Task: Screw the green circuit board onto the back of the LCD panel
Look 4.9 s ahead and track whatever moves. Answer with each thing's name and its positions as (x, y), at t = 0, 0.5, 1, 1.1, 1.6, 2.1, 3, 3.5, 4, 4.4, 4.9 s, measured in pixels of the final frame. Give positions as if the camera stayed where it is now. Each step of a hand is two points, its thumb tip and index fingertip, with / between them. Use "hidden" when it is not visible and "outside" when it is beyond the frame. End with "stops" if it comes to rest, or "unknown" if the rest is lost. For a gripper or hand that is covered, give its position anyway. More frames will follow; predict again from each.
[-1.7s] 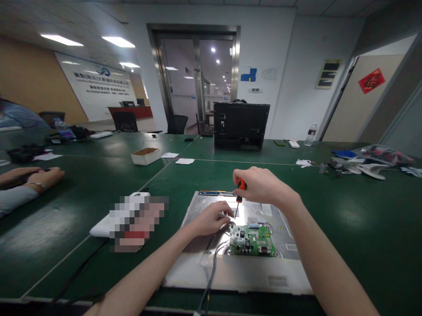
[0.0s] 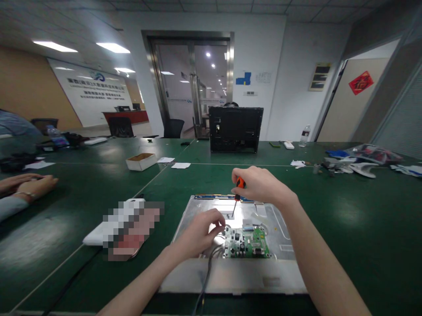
orange and black screwdriver: (237, 196) (251, 195) (250, 206) (250, 206) (249, 207) (237, 206) (234, 227) (234, 229) stops
left hand: (220, 228)/(223, 231) (221, 253)/(225, 258) (223, 252)/(228, 258) (223, 252)/(229, 259) (224, 255)/(229, 261) (223, 256)/(229, 259) stops
right hand: (235, 191)/(236, 185) (246, 183)/(253, 184) (251, 189)/(255, 193) (250, 190)/(255, 195) (247, 194)/(254, 195) (238, 194)/(238, 191) (234, 214)/(230, 208) (232, 217)/(229, 208) (228, 222)/(228, 206) (230, 227)/(225, 206) (226, 227)/(223, 208)

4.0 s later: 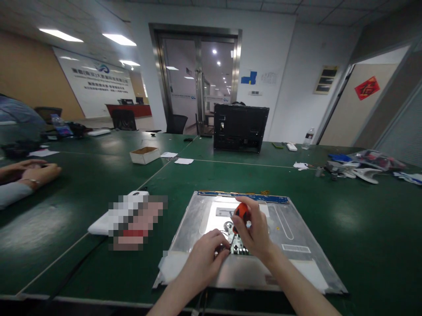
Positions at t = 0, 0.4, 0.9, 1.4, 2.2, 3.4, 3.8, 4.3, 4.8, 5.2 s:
orange and black screwdriver: (237, 226) (236, 225) (237, 224) (237, 225) (236, 224) (237, 222) (230, 218) (233, 226) stops
right hand: (234, 217)/(234, 202) (235, 223)/(231, 202) (231, 222)/(230, 204) (232, 222)/(232, 204) (231, 224)/(231, 204) (234, 221)/(232, 206) (226, 221)/(231, 214) (223, 219)/(237, 216) (225, 221)/(234, 214) (227, 221)/(232, 213)

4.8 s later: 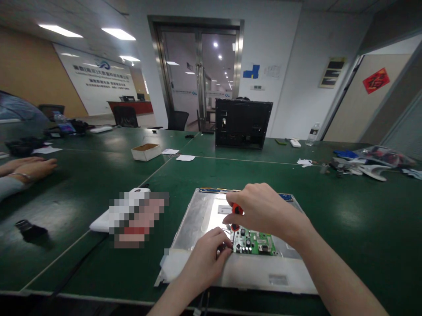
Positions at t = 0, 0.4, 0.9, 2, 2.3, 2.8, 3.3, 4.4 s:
right hand: (228, 221)/(236, 213) (230, 220)/(235, 212) (229, 223)/(237, 214) (237, 225)/(232, 218) (228, 223)/(235, 217) (231, 221)/(239, 217) (237, 225)/(229, 217) (235, 225)/(235, 217)

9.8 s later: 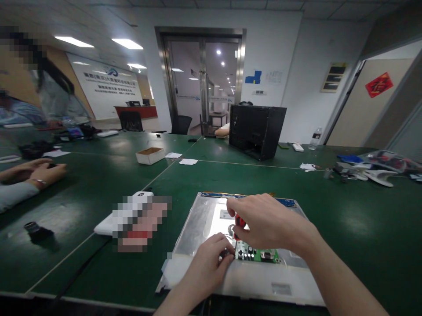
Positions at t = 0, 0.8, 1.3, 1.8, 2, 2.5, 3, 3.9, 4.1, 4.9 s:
right hand: (239, 226)/(235, 220) (230, 231)/(236, 220) (235, 236)/(232, 218) (237, 234)/(232, 220) (228, 225)/(234, 217) (229, 226)/(236, 219) (226, 233)/(232, 219) (228, 233)/(231, 218) (233, 227)/(232, 218) (230, 235)/(232, 218)

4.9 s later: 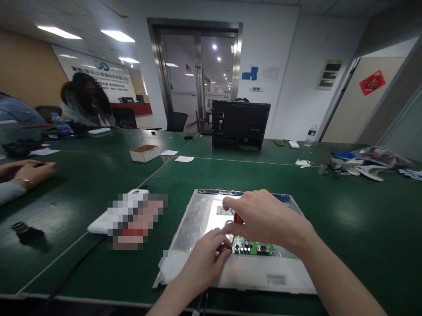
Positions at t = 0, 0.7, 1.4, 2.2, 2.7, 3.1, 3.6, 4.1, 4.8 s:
right hand: (226, 230)/(228, 214) (234, 224)/(228, 214) (227, 224)/(232, 215) (230, 229)/(227, 217) (229, 228)/(230, 219) (228, 226)/(230, 218) (229, 225)/(232, 220) (230, 223)/(225, 216) (231, 222)/(226, 216)

